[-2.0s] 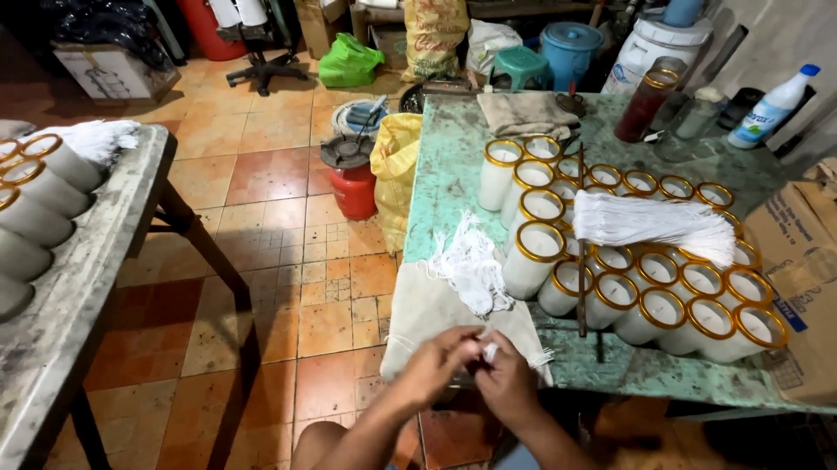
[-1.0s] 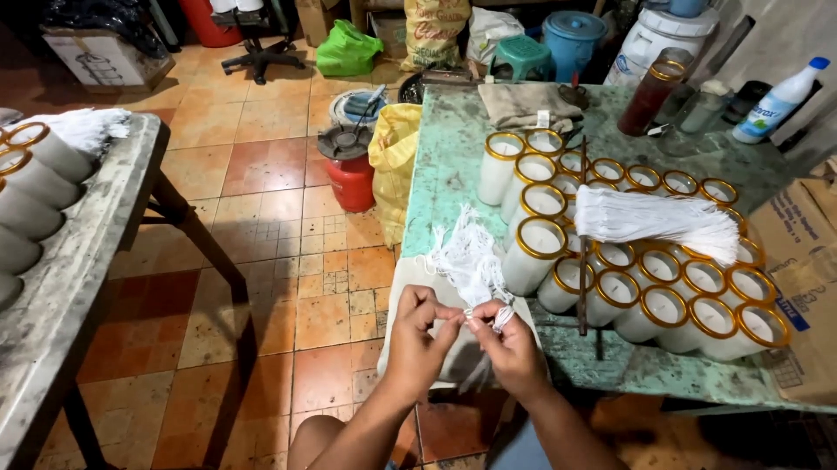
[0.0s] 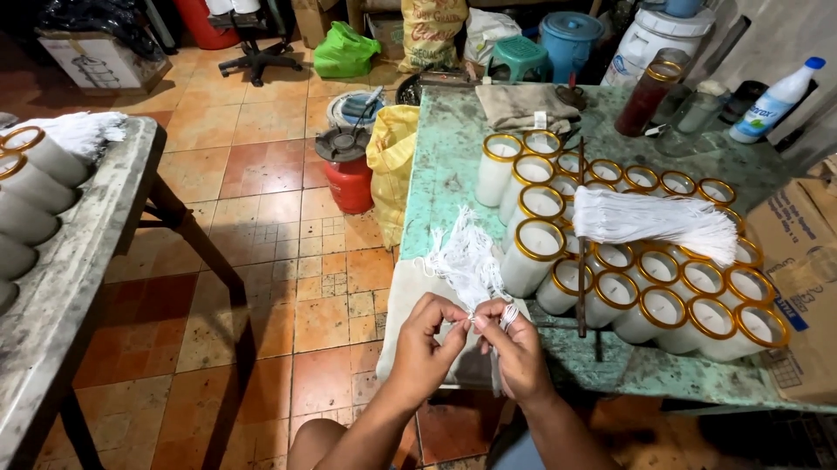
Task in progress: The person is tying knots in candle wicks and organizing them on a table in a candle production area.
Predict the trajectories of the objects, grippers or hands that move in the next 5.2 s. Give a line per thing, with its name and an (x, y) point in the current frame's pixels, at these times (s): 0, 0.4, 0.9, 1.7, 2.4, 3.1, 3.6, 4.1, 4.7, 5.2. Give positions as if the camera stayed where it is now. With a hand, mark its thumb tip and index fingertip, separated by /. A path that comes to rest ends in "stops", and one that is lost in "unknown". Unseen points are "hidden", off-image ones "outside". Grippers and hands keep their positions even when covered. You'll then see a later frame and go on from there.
small bunch of knotted white wicks: (507, 317) (491, 341) (508, 333) (530, 321) (467, 303) (489, 330) (498, 331) (530, 399) (558, 400) (555, 404)
single white wick: (471, 319) (477, 320) (485, 342) hidden hidden hidden hidden hidden hidden hidden
single white wick: hidden hidden hidden (478, 315) (285, 314) (453, 319) (466, 314) (477, 341) (482, 345) (484, 340)
left hand: (463, 323)/(465, 322) (465, 323)/(466, 318) (494, 342)/(491, 348) (492, 319)/(472, 323) (255, 322)/(249, 324) (454, 322)/(456, 318) (451, 317)/(460, 306) (414, 329)/(419, 328) (422, 356)/(424, 350) (419, 318)/(415, 321)
right hand: (481, 318)/(477, 323) (500, 313)/(491, 317) (479, 349)/(492, 292) (506, 325)/(506, 296) (454, 322)/(455, 278) (450, 335)/(455, 318) (473, 330)/(477, 329) (564, 346)/(566, 354) (577, 355)/(576, 354) (567, 358)/(564, 355)

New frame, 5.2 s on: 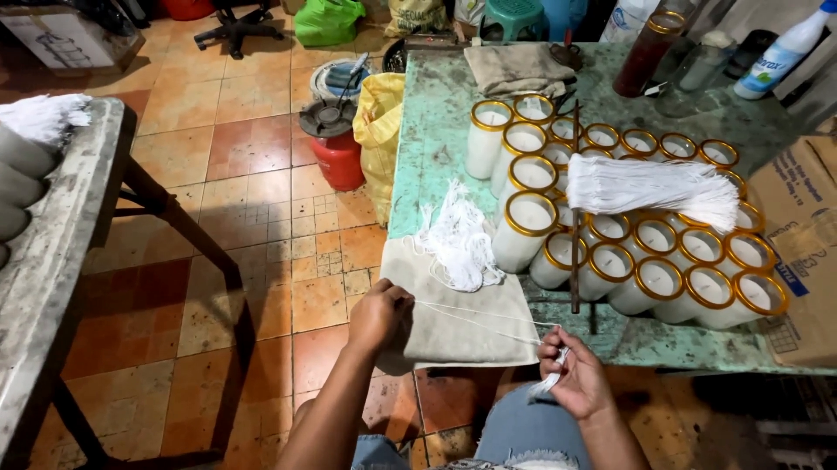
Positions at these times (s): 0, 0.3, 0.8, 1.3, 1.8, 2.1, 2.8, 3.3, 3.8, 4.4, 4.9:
small bunch of knotted white wicks: (549, 379) (564, 364) (492, 318) (469, 362) (495, 305) (502, 306) (479, 331) (549, 309) (475, 279) (486, 289) (507, 339)
single white wick: (477, 317) (459, 312) (459, 316) (479, 335) (457, 302) (459, 307) (468, 305) (511, 281) hidden hidden hidden
single white wick: hidden hidden hidden hidden hidden hidden hidden hidden (432, 269) (161, 246) (467, 313)
left hand: (410, 298)/(406, 301) (378, 293)/(372, 286) (463, 320)/(467, 301) (473, 333)/(478, 324) (450, 306)/(451, 300) (456, 312)/(458, 307) (457, 310)/(459, 304) (435, 279)/(434, 277) (437, 271)/(434, 271) (243, 228)/(236, 241) (443, 280)/(447, 286)
right hand: (561, 332)/(558, 329) (558, 335)/(553, 336) (462, 317)/(454, 314) (464, 312)/(454, 325) (468, 307)/(462, 307) (469, 305)/(470, 305) (499, 297)/(476, 281) (644, 254)/(636, 229) (434, 297)/(454, 252) (446, 294)/(455, 264) (498, 311)/(492, 311)

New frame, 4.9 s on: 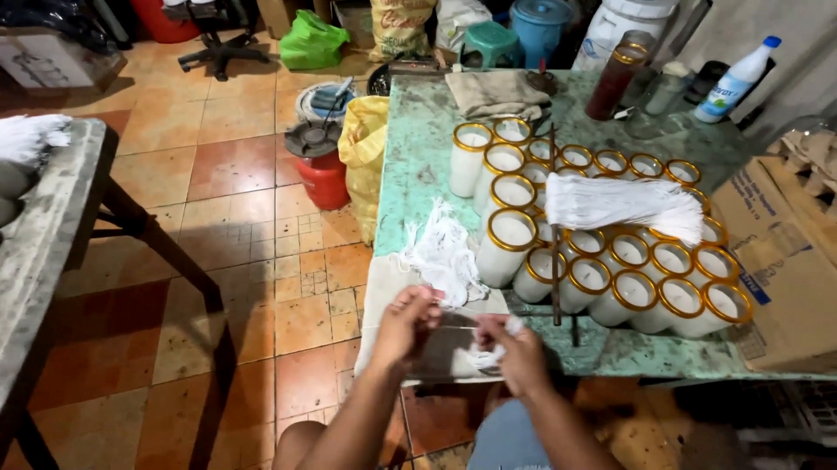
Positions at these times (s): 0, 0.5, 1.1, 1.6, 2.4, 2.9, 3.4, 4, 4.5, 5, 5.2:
small bunch of knotted white wicks: (494, 350) (515, 371) (517, 370) (516, 370) (476, 316) (450, 352) (476, 303) (482, 308) (459, 345) (584, 284) (478, 279)
single white wick: (455, 325) (447, 336) (459, 330) (453, 337) (445, 314) (456, 329) (440, 304) (446, 304) (457, 313) hidden hidden
left hand: (430, 293)/(435, 299) (385, 310)/(386, 310) (393, 309)/(392, 312) (392, 324)/(393, 325) (452, 319)/(455, 298) (453, 324)/(454, 322) (433, 305)/(431, 301) (444, 307)/(443, 304) (455, 308)/(456, 298) (445, 315)/(446, 311) (447, 314)/(443, 311)
right hand: (485, 322)/(479, 323) (529, 342)/(523, 340) (551, 335)/(552, 340) (548, 334)/(547, 341) (447, 317)/(442, 313) (444, 319)/(434, 315) (449, 305)/(445, 306) (454, 300)/(452, 301) (439, 355)/(429, 339) (548, 278)/(552, 258) (468, 275)/(466, 257)

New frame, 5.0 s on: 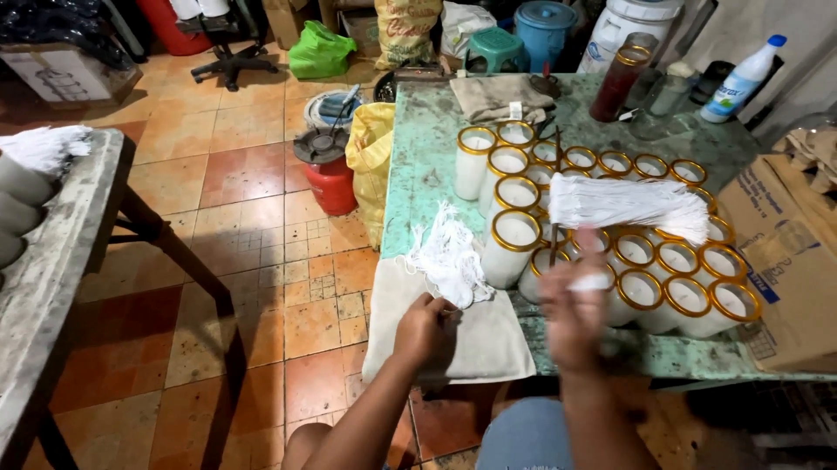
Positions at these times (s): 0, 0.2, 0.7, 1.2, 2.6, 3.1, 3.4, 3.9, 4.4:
small bunch of knotted white wicks: (588, 282) (484, 281) (485, 299) (495, 322) (533, 367) (523, 344) (475, 315) (458, 344) (467, 274)
single white wick: hidden (446, 299) (201, 292) (459, 307) (466, 331) (440, 337) (456, 309) (467, 318) (434, 276)
left hand: (452, 316)/(452, 312) (454, 316)/(449, 312) (206, 283)/(203, 296) (465, 317)/(471, 316) (405, 304)/(403, 304) (358, 293)/(368, 298) (451, 315)/(454, 296) (460, 314)/(460, 308) (428, 282)/(427, 277)
right hand: (552, 276)/(556, 257) (474, 276)/(472, 258) (480, 283)/(476, 266) (470, 325)/(469, 320) (550, 332)/(544, 333) (493, 341)/(492, 340) (451, 313)/(446, 308) (447, 305)/(427, 298) (442, 276)/(438, 277)

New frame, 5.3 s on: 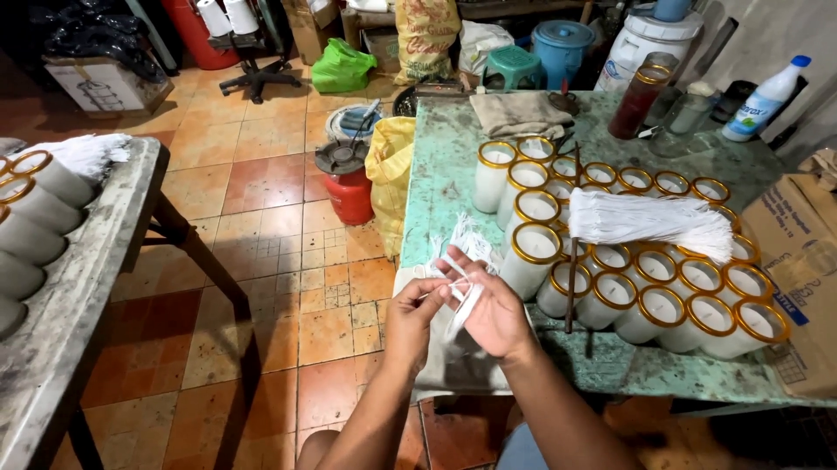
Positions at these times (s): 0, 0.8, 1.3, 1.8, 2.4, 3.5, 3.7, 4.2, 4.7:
small bunch of knotted white wicks: (466, 308) (649, 280) (477, 301) (475, 316) (541, 384) (556, 374) (561, 352) (484, 301) (469, 342)
single white wick: hidden hidden (374, 292) (322, 338) (468, 327) (473, 327) (458, 316) (458, 300) (474, 319)
left hand: (452, 285)/(448, 277) (463, 309)/(465, 306) (368, 283)/(380, 289) (405, 313)/(415, 309) (394, 288)/(396, 286) (422, 295)/(415, 295) (396, 296)/(389, 295) (461, 304)/(463, 298) (468, 322)/(475, 316)
right hand: (473, 271)/(467, 278) (610, 251)/(663, 216) (489, 267)/(469, 264) (442, 332)/(443, 296) (552, 355)/(544, 353) (546, 365)/(543, 365) (550, 344)/(544, 351) (464, 303)/(460, 302) (460, 315)/(449, 312)

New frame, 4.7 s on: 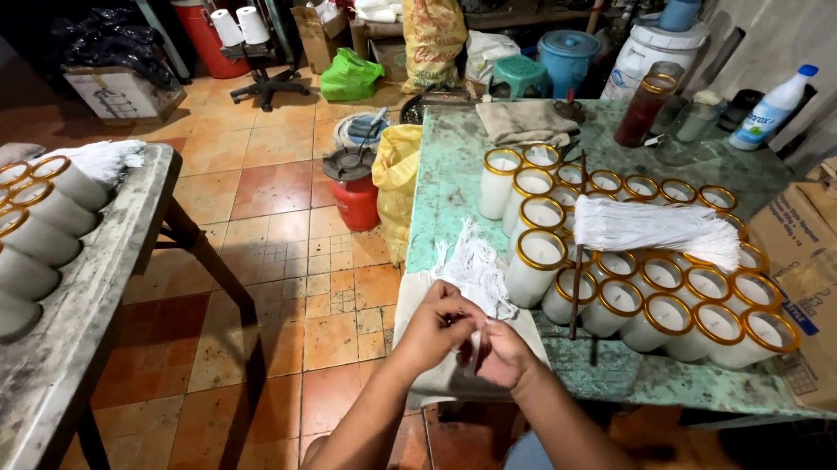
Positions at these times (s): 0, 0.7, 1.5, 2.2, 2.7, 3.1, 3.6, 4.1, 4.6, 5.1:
small bunch of knotted white wicks: (476, 345) (505, 298) (494, 327) (587, 299) (520, 300) (503, 309) (504, 311) (490, 330) (480, 337) (495, 331)
single white wick: (481, 321) (471, 300) (484, 301) (515, 333) hidden hidden hidden hidden hidden hidden
single white wick: hidden hidden hidden hidden hidden (447, 319) (163, 336) (448, 332) (446, 332) (456, 339)
left hand: (476, 324)/(483, 317) (464, 306)/(463, 304) (472, 302)/(471, 297) (482, 346)/(483, 352) (475, 307)/(468, 314) (441, 315)/(449, 315) (236, 315)/(243, 318) (449, 309)/(449, 311) (459, 306)/(459, 308) (443, 311)/(456, 321)
right hand: (467, 317)/(456, 314) (476, 297)/(473, 298) (506, 290)/(501, 296) (627, 245)/(636, 213) (504, 292)/(505, 270) (487, 304)/(484, 280) (479, 305)/(484, 286) (460, 330)/(456, 322) (451, 333)/(450, 332) (471, 315)/(470, 315)

